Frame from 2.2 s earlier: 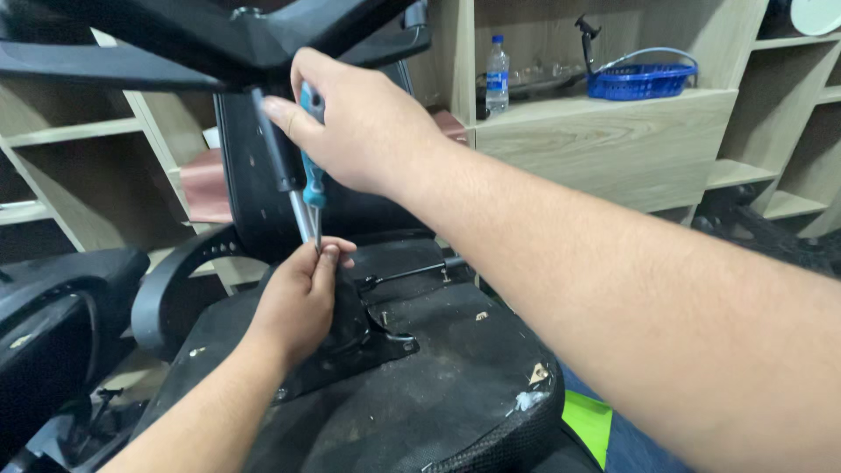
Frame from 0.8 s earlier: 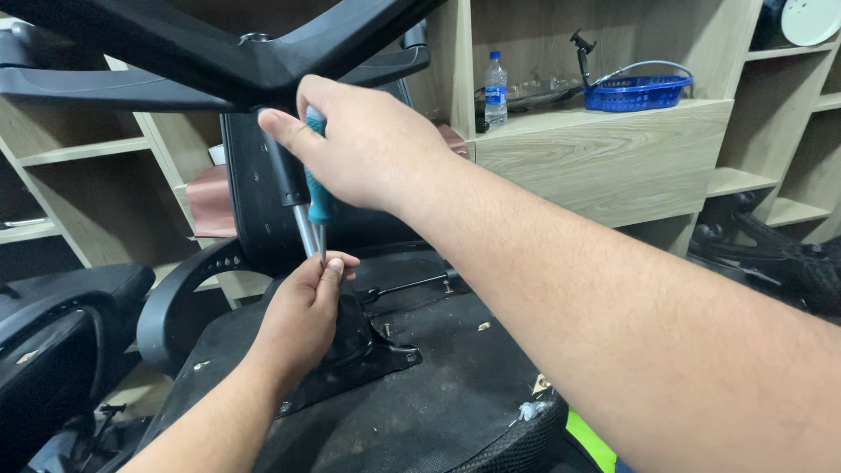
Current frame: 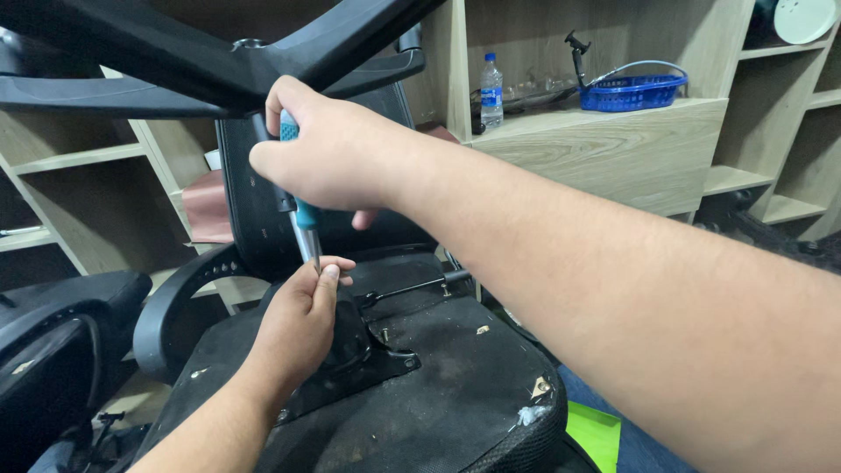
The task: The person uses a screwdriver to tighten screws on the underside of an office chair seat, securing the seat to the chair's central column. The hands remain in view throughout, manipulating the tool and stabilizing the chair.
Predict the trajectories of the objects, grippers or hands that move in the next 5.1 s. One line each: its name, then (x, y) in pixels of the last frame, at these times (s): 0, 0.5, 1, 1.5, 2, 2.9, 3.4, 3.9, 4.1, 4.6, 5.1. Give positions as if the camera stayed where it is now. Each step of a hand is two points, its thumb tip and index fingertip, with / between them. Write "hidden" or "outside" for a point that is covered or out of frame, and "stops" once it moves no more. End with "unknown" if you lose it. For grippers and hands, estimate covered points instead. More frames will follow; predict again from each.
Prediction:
teal-handled screwdriver: (306, 214) (303, 215) (321, 209) (347, 214) (356, 214) (344, 214) (343, 212) (349, 216) (349, 219) (343, 226) (350, 215)
right hand: (277, 163)/(286, 137) (258, 160)/(290, 156) (274, 134)/(310, 143) (327, 153)/(354, 155) (346, 158)/(358, 160) (348, 182)/(332, 144) (348, 166)/(338, 151) (333, 162)/(360, 170) (343, 179)/(353, 156) (348, 193)/(349, 169) (360, 183)/(360, 160)

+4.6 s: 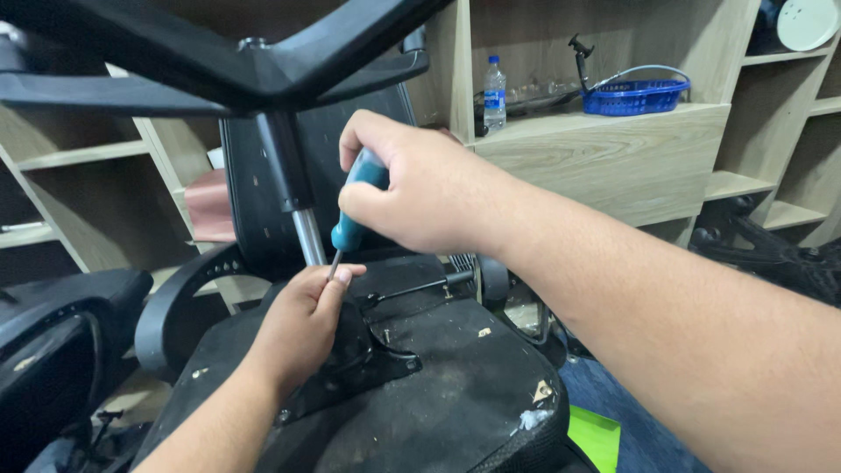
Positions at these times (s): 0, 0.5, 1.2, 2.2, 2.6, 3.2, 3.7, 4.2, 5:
right hand: (354, 197)/(355, 173) (366, 187)/(365, 163) (350, 184)/(351, 171) (357, 177)/(366, 177) (362, 175)/(365, 177) (352, 187)/(349, 165) (339, 205)/(329, 172) (358, 203)/(320, 161) (338, 159)/(366, 176)

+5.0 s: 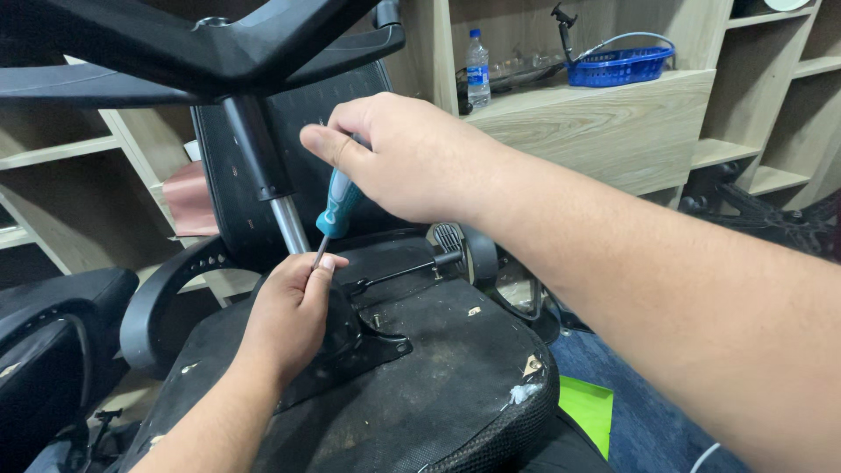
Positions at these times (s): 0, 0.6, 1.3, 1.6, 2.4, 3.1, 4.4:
right hand: (310, 140)/(342, 158) (318, 176)/(305, 131) (317, 153)/(332, 154) (305, 142)/(345, 165) (328, 149)/(357, 161) (316, 175)/(308, 165) (334, 176)/(329, 157)

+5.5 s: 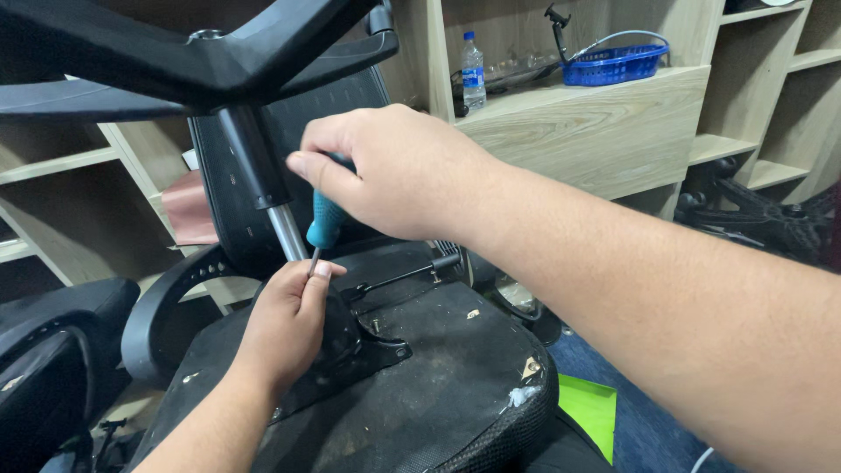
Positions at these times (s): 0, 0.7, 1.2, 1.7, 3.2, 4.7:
right hand: (301, 168)/(318, 167) (328, 174)/(323, 157) (311, 165)/(326, 158) (315, 146)/(344, 170) (325, 185)/(292, 151) (303, 164)/(330, 172)

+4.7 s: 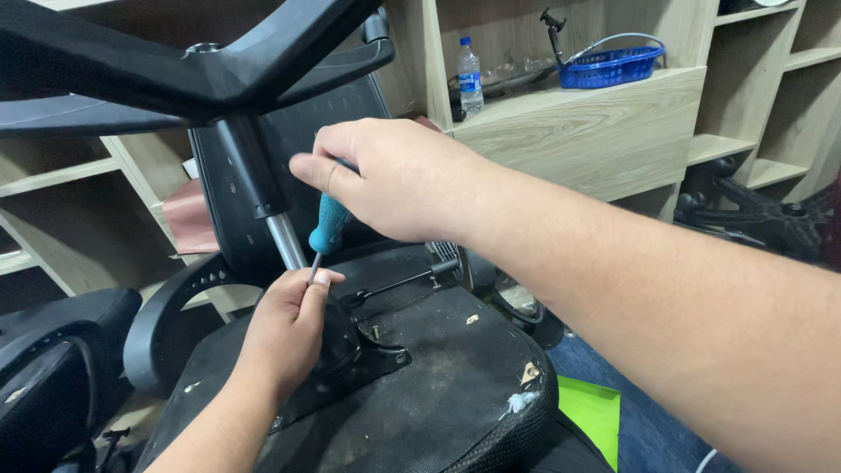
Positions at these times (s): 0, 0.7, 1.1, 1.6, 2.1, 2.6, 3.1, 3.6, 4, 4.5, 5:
teal-handled screwdriver: (328, 229) (316, 233) (311, 236) (324, 227) (320, 233) (315, 233) (311, 229) (314, 231) (316, 233) stops
right hand: (298, 170)/(325, 178) (296, 187)/(312, 179) (299, 209)/(303, 180) (304, 171)/(327, 169) (287, 176)/(313, 188) (289, 185)/(302, 176) (299, 202)/(277, 159) (307, 190)/(304, 161) (299, 196)/(303, 164) (295, 171)/(318, 176) (283, 168)/(317, 178)

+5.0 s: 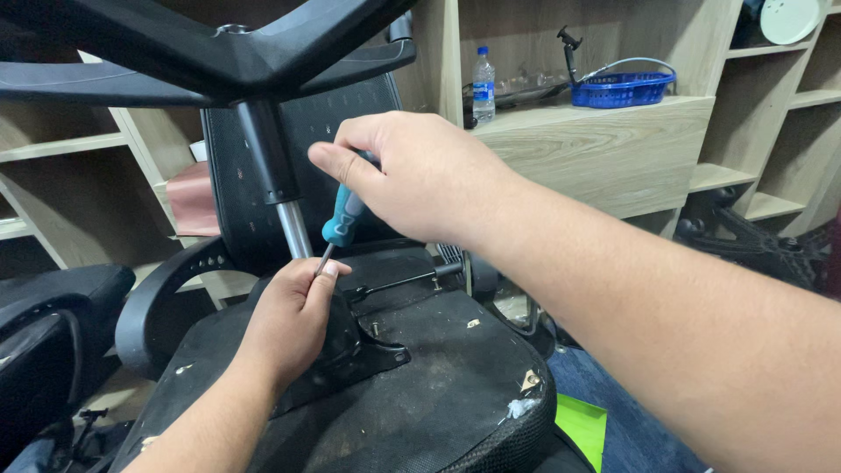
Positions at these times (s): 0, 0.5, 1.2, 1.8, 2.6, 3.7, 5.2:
teal-handled screwdriver: (342, 222) (338, 216) (343, 220) (416, 185) (408, 264) stops
left hand: (332, 267)/(344, 276) (332, 266)/(344, 274) (333, 267)/(342, 274) (351, 324)/(295, 271) (311, 328)/(286, 268) (395, 362)/(391, 298) (413, 363)/(398, 308)
right hand: (317, 158)/(345, 171) (345, 181)/(344, 158) (335, 175)/(354, 171) (398, 112)/(409, 127) (414, 219)/(425, 224) (412, 214)/(422, 226) (411, 217)/(411, 233)

